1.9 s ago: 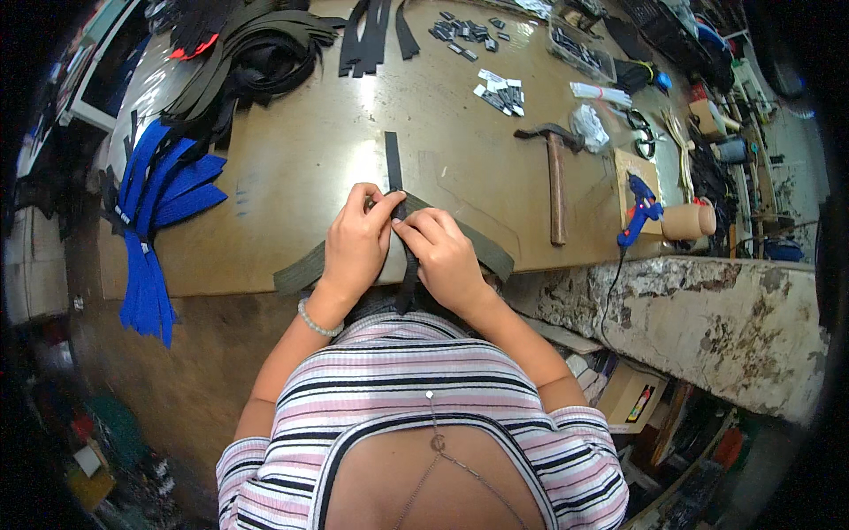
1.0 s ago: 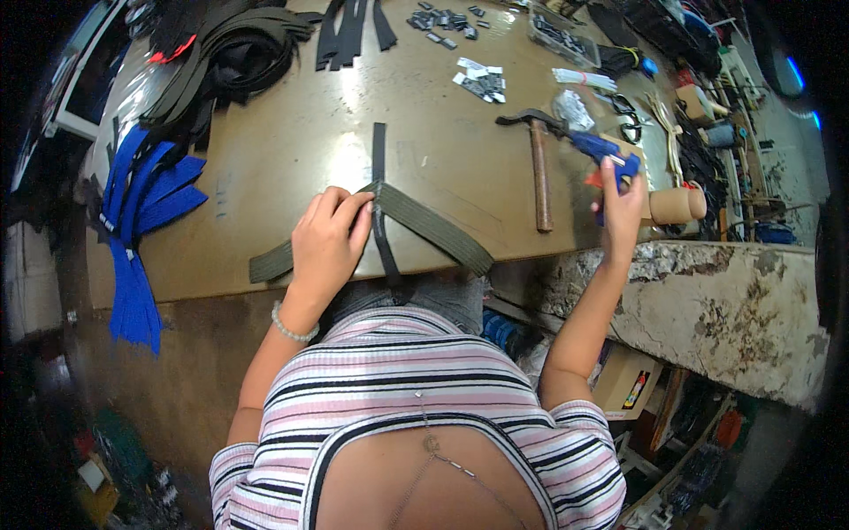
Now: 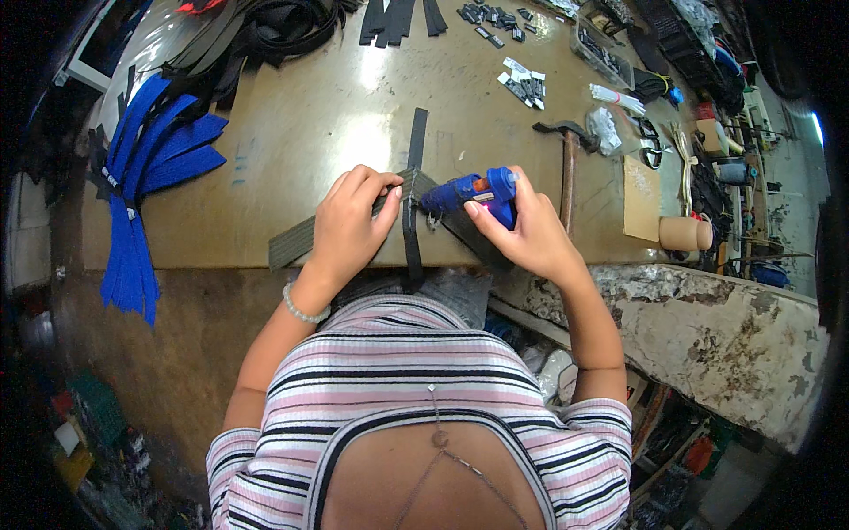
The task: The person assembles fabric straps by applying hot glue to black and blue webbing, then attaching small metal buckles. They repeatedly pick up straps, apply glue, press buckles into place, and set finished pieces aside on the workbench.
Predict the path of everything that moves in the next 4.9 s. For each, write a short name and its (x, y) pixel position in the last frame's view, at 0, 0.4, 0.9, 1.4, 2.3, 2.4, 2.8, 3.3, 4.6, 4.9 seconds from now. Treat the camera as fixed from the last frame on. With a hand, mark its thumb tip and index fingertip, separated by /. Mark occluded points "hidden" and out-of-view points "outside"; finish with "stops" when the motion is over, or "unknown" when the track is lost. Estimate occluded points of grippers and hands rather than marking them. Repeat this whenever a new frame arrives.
blue hot glue gun: (475, 193) (493, 210) (647, 205) (651, 208) stops
olive V-shaped webbing: (415, 184) (417, 185) (418, 183) (419, 185) (423, 186) (422, 183) (434, 215) (422, 244) (407, 191) (411, 192)
narrow black strap: (414, 162) (415, 160) (414, 157) (416, 158) (417, 159) (415, 157) (424, 156) (452, 232) (422, 168) (424, 172)
white printed label: hidden hidden hidden hidden (541, 84) (565, 81) (404, 191) (426, 178) (411, 202) (410, 199)
white printed label: hidden hidden hidden hidden hidden hidden hidden (371, 169) (376, 180) (383, 210)
left hand: (396, 194)/(394, 184) (395, 193)/(395, 185) (396, 192)/(396, 181) (389, 193)/(400, 179) (392, 188)/(401, 176) (392, 187)/(399, 174) (404, 190)/(399, 158) (376, 187)/(392, 179) (389, 204)/(389, 191) (409, 210)/(403, 195)
right hand: (469, 208)/(489, 181) (509, 227)/(516, 198) (646, 211)/(655, 227) (634, 213)/(643, 224) (559, 88)/(562, 89) (565, 87)/(565, 90) (424, 181)/(421, 183) (450, 186)/(445, 173) (427, 202)/(418, 197) (425, 198)/(415, 192)

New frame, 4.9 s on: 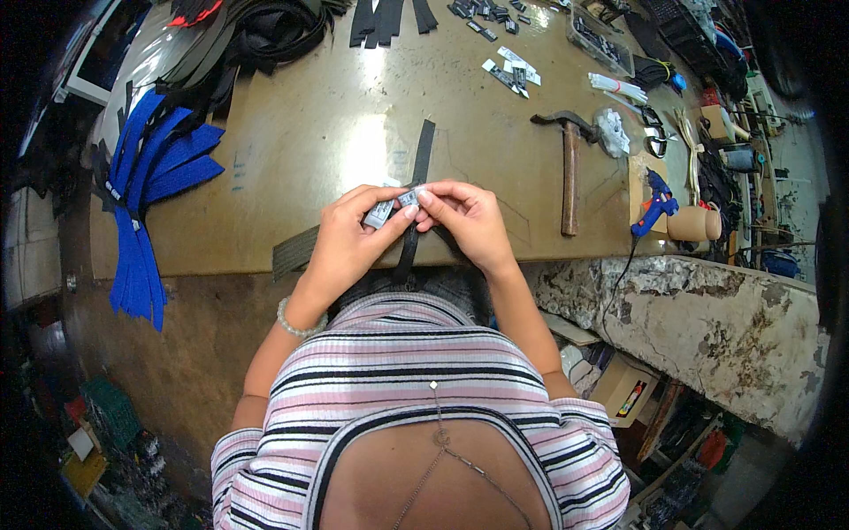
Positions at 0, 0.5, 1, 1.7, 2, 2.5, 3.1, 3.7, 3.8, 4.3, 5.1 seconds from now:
wooden-handled hammer: (570, 166) (570, 166) (570, 166) (570, 166) (570, 166) (570, 166) (571, 171) (470, 220) (503, 207) (560, 183) (560, 181)
olive V-shaped webbing: (409, 189) (409, 189) (409, 189) (416, 192) (411, 196) (418, 206) (422, 201) (415, 201) (418, 202) (412, 166) (117, 164)
narrow black strap: (421, 170) (421, 170) (421, 170) (419, 177) (424, 177) (430, 183) (423, 162) (422, 162) (424, 161) (429, 138) (117, 126)
white printed label: (407, 199) (408, 202) (407, 201) (414, 197) (408, 201) (407, 205) (402, 200) (403, 199) (403, 201) (282, 192) (114, 196)
white printed label: (381, 211) (372, 212) (373, 207) (384, 201) (388, 185) (401, 180) (387, 178) (372, 176) (370, 184) (372, 119) hidden
left hand: (407, 209)/(401, 195) (397, 204)/(389, 199) (397, 203)/(387, 198) (400, 204)/(398, 196) (401, 206)/(400, 196) (415, 210)/(411, 186) (387, 195)/(392, 174) (381, 197)/(388, 177) (389, 207)/(391, 184) (371, 162)/(373, 147) (181, 82)/(190, 53)
right hand: (422, 197)/(413, 191) (415, 202)/(418, 203) (415, 197)/(424, 200) (424, 238)/(425, 216) (426, 185)/(425, 177) (422, 170)/(427, 159) (557, 187)/(555, 201) (473, 234)/(485, 235) (508, 217)/(518, 216) (559, 189)/(576, 193) (554, 188)/(570, 198)

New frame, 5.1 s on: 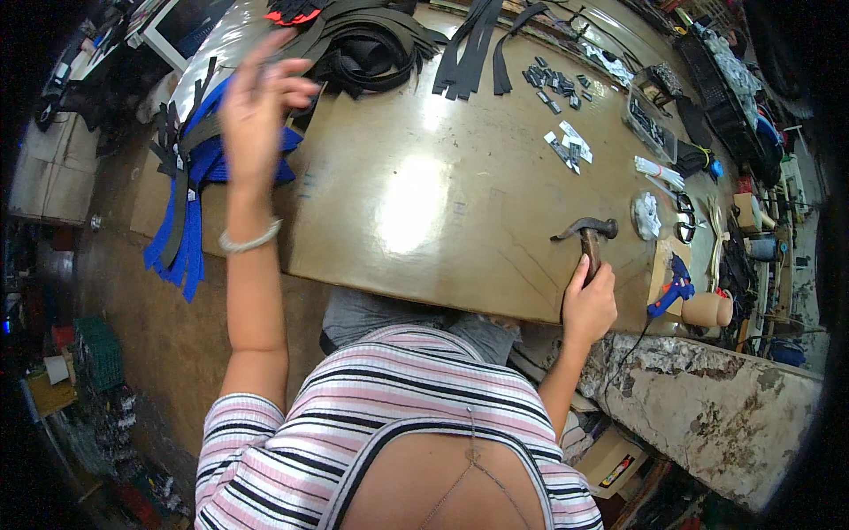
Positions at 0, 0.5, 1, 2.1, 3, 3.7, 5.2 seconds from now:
blue hot glue gun: (677, 284) (677, 284) (677, 284) (677, 284) (677, 284) (687, 269) (606, 201)
white printed label: hidden hidden hidden (407, 259) hidden (428, 247) (430, 248)
narrow black strap: hidden (469, 52) (446, 66) (500, 187) (466, 186) (470, 184) (473, 171)
narrow black strap: hidden hidden (467, 37) (426, 81) stops
left hand: (276, 79)/(290, 54) (462, 93)/(447, 84) (439, 81)/(420, 70) (436, 269)/(425, 269) (439, 292)/(454, 250) (444, 284)/(457, 243) (445, 287)/(457, 245)
right hand: (586, 261)/(598, 272) (582, 260)/(599, 263) (500, 240)/(517, 224) (436, 249)/(426, 248) (487, 101)/(502, 101) (680, 258)/(696, 269) (595, 223)/(619, 209)

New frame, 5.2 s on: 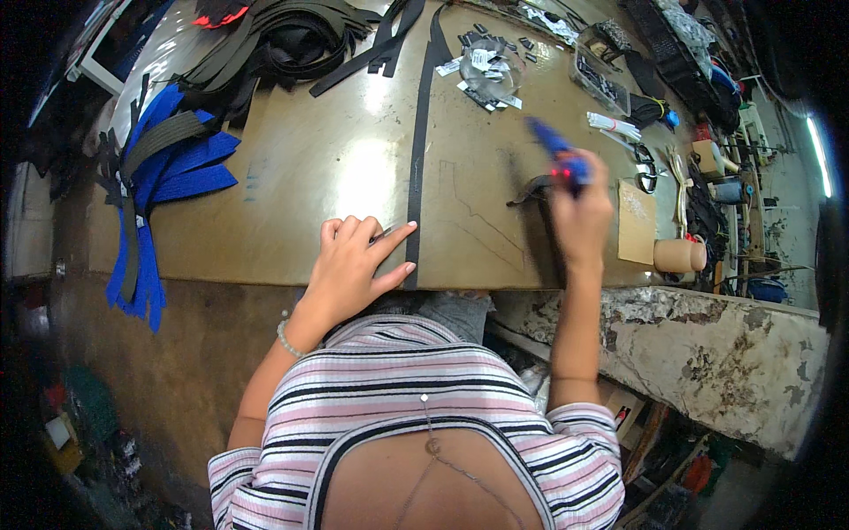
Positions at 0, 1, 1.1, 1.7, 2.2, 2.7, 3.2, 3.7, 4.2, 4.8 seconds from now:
blue hot glue gun: (562, 159) (648, 244) stops
white printed label: (385, 232) (383, 232) (382, 232) (383, 233) (382, 230) (366, 227) (367, 190) (369, 196) (399, 257) (410, 262)
clear plastic bag of labels: (490, 72) (542, 68) (565, 92) (575, 101) stops
small black folded tag: hidden hidden hidden hidden (464, 44) (474, 50) (413, 210) (444, 196) hidden hidden
left hand: (407, 270)/(413, 225) (405, 269)/(406, 225) (404, 268)/(406, 225) (407, 268)/(410, 224) (403, 269)/(409, 226) (395, 253)/(396, 225) (403, 221)/(394, 214) (396, 232)/(390, 223) (408, 296)/(408, 276) (417, 294)/(418, 275)
right hand: (553, 183)/(576, 166) (541, 95)/(549, 95) (558, 108)/(566, 110) (577, 119)/(590, 105) (466, 49)/(469, 42) (476, 61)/(467, 49) (418, 216)/(408, 179) (454, 196)/(445, 171) (309, 59)/(309, 52) (275, 5)/outside

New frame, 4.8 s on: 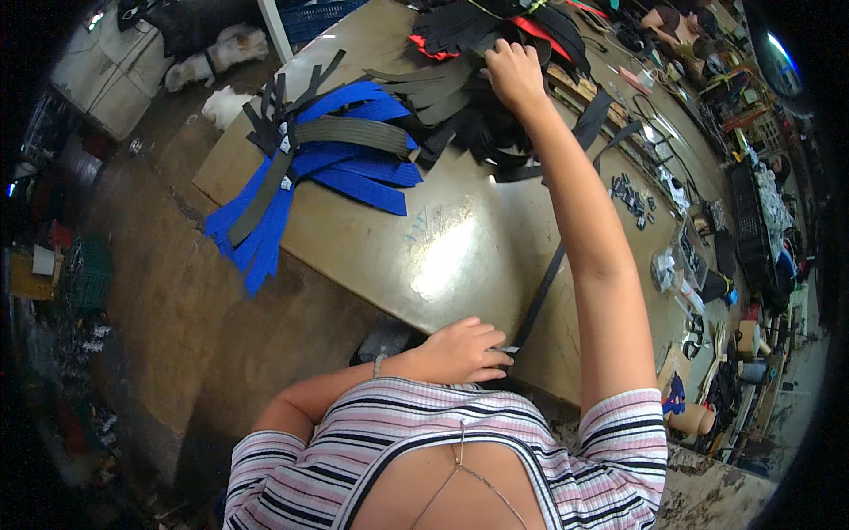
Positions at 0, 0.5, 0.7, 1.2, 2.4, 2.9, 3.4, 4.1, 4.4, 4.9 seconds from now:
blue hot glue gun: (674, 396) (674, 396) (674, 396) (674, 396) (674, 396) (670, 400) (612, 305) (585, 316) (599, 333) (673, 390)
white printed label: (507, 350) (501, 344) (500, 344) (497, 344) (546, 265) (531, 266) stops
olive V-shaped webbing: (486, 50) (577, 153) (554, 273) (541, 281) (539, 287) (538, 290) (541, 292) stops
left hand: (501, 377)/(507, 363) (494, 373)/(503, 360) (496, 375)/(504, 360) (494, 374)/(504, 359) (546, 290)/(548, 282) (530, 291)/(534, 285) (531, 292)/(533, 280) (531, 290)/(532, 284) (530, 290)/(533, 283) (536, 290)/(542, 275)
right hand: (486, 70)/(491, 58) (601, 182)/(597, 158) (561, 279)/(563, 261) (550, 291)/(554, 279) (541, 290)/(544, 282) (664, 411)/(668, 418) (604, 312)/(614, 298) (576, 323)/(594, 313) (597, 347)/(601, 336) (664, 361)/(661, 360)

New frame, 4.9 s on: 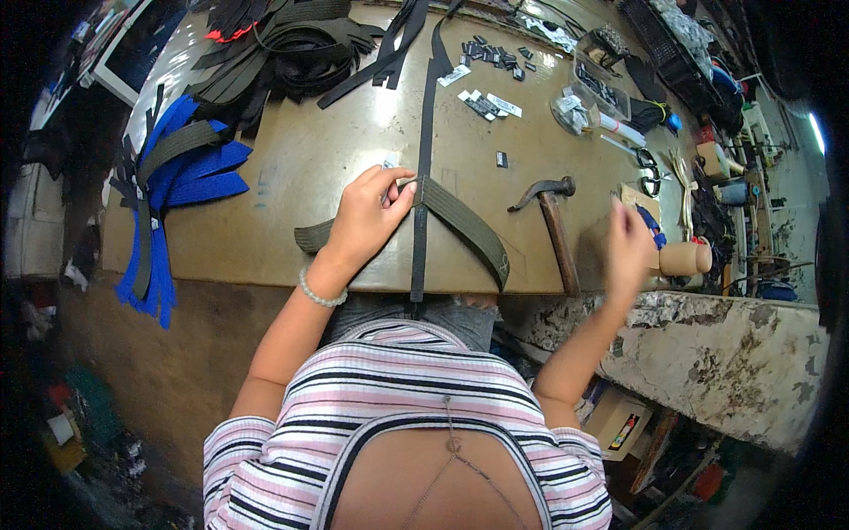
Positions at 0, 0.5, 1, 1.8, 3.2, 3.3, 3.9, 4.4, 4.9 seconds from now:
white printed label: (391, 164) (400, 189) (402, 194) (393, 210) (411, 216) (409, 214) (401, 204) hidden hidden
narrow black strap: (424, 152) (424, 152) (424, 152) (424, 152) (425, 170) (425, 171) (423, 169) (420, 175) (416, 167)
olive V-shaped webbing: (426, 189) (427, 191) (427, 191) (424, 211) (423, 217) (423, 218) (429, 217) (424, 220) (424, 213)
small black folded tag: (501, 159) (479, 161) (440, 217) (409, 209) stops
left hand: (412, 190)/(411, 172) (427, 218)/(433, 201) (427, 218)/(426, 214) (404, 212)/(393, 207) (410, 219)/(410, 209) (414, 220)/(409, 208) (423, 223)/(426, 198) (406, 220)/(410, 207) (404, 211)/(409, 196)
right hand: (615, 206)/(614, 207) (473, 165)/(483, 171) (445, 222)/(444, 202) (445, 243)/(441, 228) (429, 198)/(441, 200) (428, 195)/(440, 197) (449, 178)/(456, 168) (442, 247)/(423, 217) (505, 214)/(514, 193)

